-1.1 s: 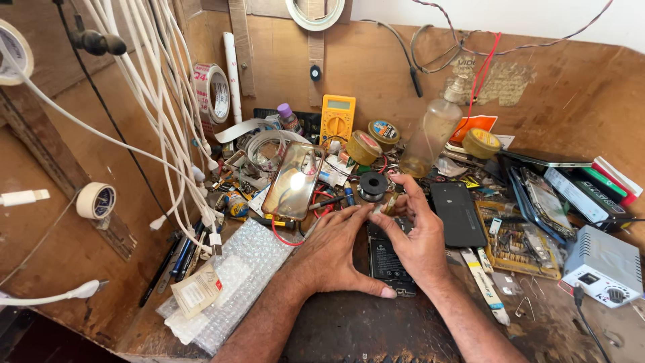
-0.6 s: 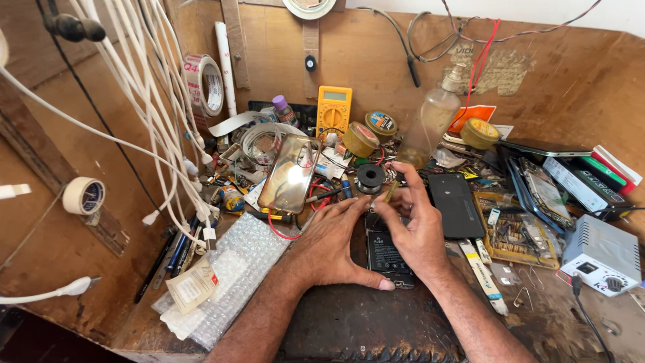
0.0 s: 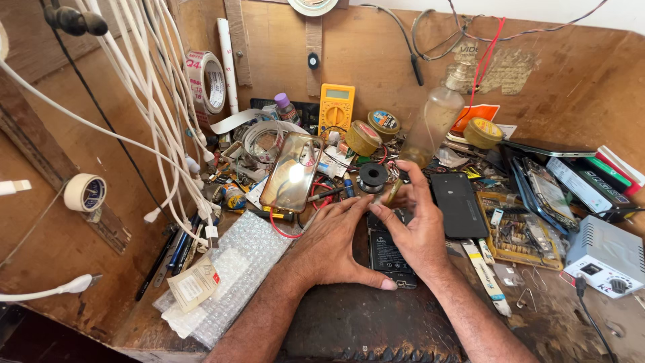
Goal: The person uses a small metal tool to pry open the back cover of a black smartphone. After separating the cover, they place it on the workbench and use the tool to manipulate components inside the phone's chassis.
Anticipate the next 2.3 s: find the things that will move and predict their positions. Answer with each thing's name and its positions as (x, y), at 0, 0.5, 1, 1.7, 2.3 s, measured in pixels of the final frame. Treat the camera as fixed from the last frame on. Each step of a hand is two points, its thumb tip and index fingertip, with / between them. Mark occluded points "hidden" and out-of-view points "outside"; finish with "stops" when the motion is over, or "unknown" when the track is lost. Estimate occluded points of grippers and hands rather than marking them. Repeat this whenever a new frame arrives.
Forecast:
right hand: (377, 206)/(401, 163) (379, 204)/(401, 162) (382, 200)/(401, 161) (384, 198)/(402, 163) (392, 197)/(403, 163)

